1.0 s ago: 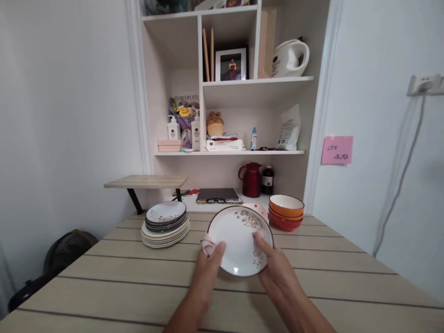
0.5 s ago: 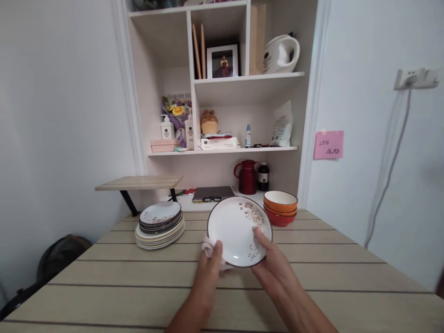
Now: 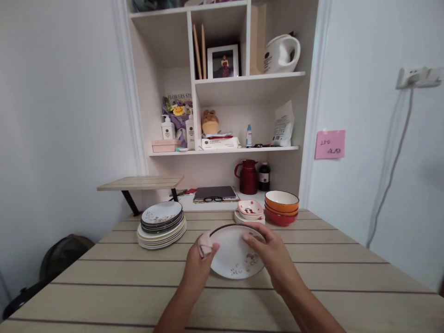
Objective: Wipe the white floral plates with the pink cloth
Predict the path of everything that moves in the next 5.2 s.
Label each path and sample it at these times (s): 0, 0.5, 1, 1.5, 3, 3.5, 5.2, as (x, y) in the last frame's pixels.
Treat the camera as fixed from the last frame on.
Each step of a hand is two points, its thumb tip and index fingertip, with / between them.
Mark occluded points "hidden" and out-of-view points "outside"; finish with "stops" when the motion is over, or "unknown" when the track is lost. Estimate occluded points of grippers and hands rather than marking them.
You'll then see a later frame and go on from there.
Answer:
white floral plate with dark rim: (236, 252) (230, 247) (242, 233) (247, 240) (227, 250) (219, 234) (214, 220)
pink cloth: (205, 244) (197, 241) (228, 264) (183, 236) (188, 244) (204, 247) (198, 250)
left hand: (217, 242)/(213, 236) (215, 238)/(210, 231) (242, 257)/(238, 248) (185, 230)/(182, 230) (190, 235)/(191, 239) (205, 240)/(206, 247) (202, 247)/(207, 252)
right hand: (246, 234)/(244, 223) (243, 233)/(240, 229) (251, 235)/(247, 232) (256, 237)/(260, 228) (245, 278)/(238, 264) (226, 253)/(224, 249) (178, 208)/(179, 215)

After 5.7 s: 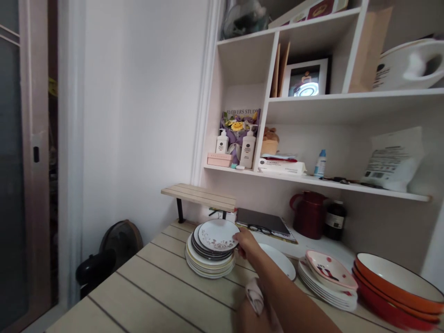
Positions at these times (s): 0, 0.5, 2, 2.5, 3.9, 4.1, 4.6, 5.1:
white floral plate with dark rim: (224, 235) (236, 237) outside outside outside outside outside outside
pink cloth: (257, 297) (260, 297) (258, 289) (301, 318) (289, 317) (294, 325) (290, 315) (327, 315)
left hand: (264, 297)/(267, 304) (261, 290)/(262, 304) (257, 283)/(244, 267) (305, 327)/(287, 290) (294, 297)/(283, 290) (299, 303)/(285, 291) (301, 299)/(285, 280) (347, 327)/(332, 301)

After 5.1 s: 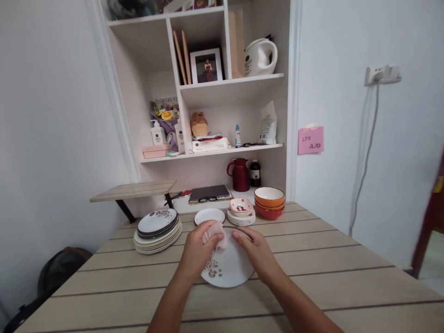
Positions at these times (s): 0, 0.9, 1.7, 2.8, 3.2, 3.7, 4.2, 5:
white floral plate with dark rim: (228, 257) (228, 246) (222, 256) (230, 246) (230, 249) (232, 239) (222, 242) (230, 237)
pink cloth: (214, 235) (203, 249) (199, 245) (203, 234) (206, 239) (210, 248) (202, 255) (202, 246)
left hand: (221, 235)/(219, 226) (210, 239)/(209, 238) (207, 246)/(206, 234) (212, 244)/(188, 218) (215, 239)/(206, 220) (211, 233)/(212, 232) (208, 239)/(206, 239) (206, 234)/(204, 228)
right hand: (233, 234)/(229, 238) (243, 225)/(244, 215) (228, 251)/(221, 238) (239, 230)/(236, 225) (238, 232)/(234, 225) (242, 227)/(241, 222) (235, 234)/(235, 221) (241, 228)/(239, 224)

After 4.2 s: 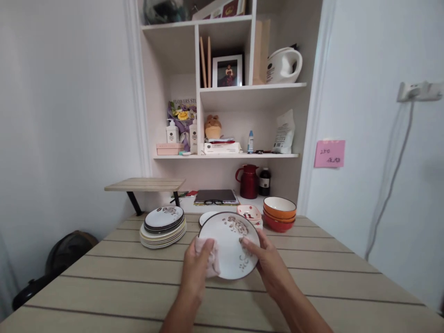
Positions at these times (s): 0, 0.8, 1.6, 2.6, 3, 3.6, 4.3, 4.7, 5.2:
white floral plate with dark rim: (230, 245) (239, 241) (234, 247) (242, 237) (234, 241) (231, 263) (241, 245) (232, 244) (238, 251)
pink cloth: (208, 255) (209, 246) (208, 245) (219, 252) (217, 258) (220, 256) (218, 257) (215, 262) (222, 249)
left hand: (216, 240)/(213, 240) (215, 235)/(212, 229) (218, 240)/(217, 232) (222, 236)/(220, 231) (217, 239)/(215, 238) (224, 259)/(234, 251) (225, 244)/(218, 240) (221, 246)/(216, 243) (218, 252)/(232, 242)
right hand: (245, 239)/(244, 226) (251, 234)/(248, 229) (243, 243)/(244, 225) (254, 234)/(250, 225) (247, 237)/(245, 225) (234, 258)/(229, 235) (257, 234)/(262, 224) (251, 235)/(252, 222) (244, 251)/(239, 246)

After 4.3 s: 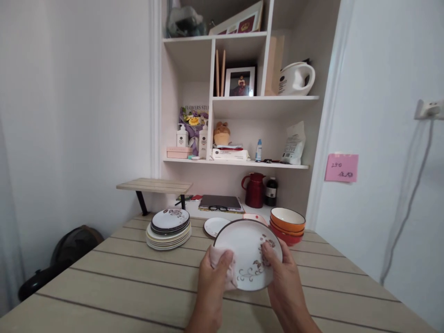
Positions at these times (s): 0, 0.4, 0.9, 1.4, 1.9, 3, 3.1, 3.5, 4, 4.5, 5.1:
white floral plate with dark rim: (248, 254) (239, 252) (245, 260) (245, 258) (246, 245) (244, 262) (245, 255) (247, 248) (235, 264) (234, 264) (240, 248)
pink cloth: (224, 265) (221, 270) (230, 256) (218, 243) (230, 266) (216, 247) (212, 246) (227, 271) (218, 263) (207, 253) (220, 266)
left hand: (232, 251)/(224, 247) (228, 253)/(222, 250) (226, 259)/(239, 250) (230, 243)/(230, 234) (230, 249)/(228, 242) (229, 247)/(229, 237) (225, 242)/(222, 233) (229, 254)/(229, 251) (214, 268)/(227, 257) (221, 249)/(217, 239) (226, 249)/(223, 246)
right hand: (265, 244)/(270, 234) (259, 244)/(260, 231) (251, 260)/(246, 254) (252, 256)/(249, 251) (258, 248)/(251, 238) (249, 259)/(244, 254) (254, 254)/(249, 245) (259, 249)/(253, 239) (251, 274)/(237, 257) (248, 257)/(243, 243) (258, 248)/(253, 237)

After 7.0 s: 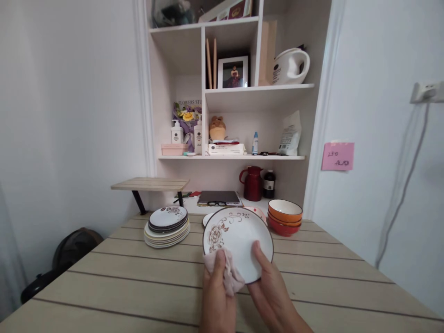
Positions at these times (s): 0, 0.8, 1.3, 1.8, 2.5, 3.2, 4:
white floral plate with dark rim: (238, 245) (237, 258) (235, 249) (236, 257) (224, 270) (221, 266) (227, 263)
pink cloth: (225, 270) (207, 244) (220, 270) (214, 280) (232, 264) (240, 270) (227, 254)
left hand: (222, 250)/(219, 240) (222, 245)/(222, 234) (224, 252)/(222, 244) (215, 264)/(211, 256) (227, 264)/(229, 247) (230, 273)/(243, 267) (220, 257)/(229, 250)
right hand: (253, 241)/(242, 235) (248, 251)/(237, 242) (250, 240)/(238, 237) (246, 251)/(239, 251) (233, 255)/(225, 257) (241, 248)/(223, 253) (242, 249)/(229, 250)

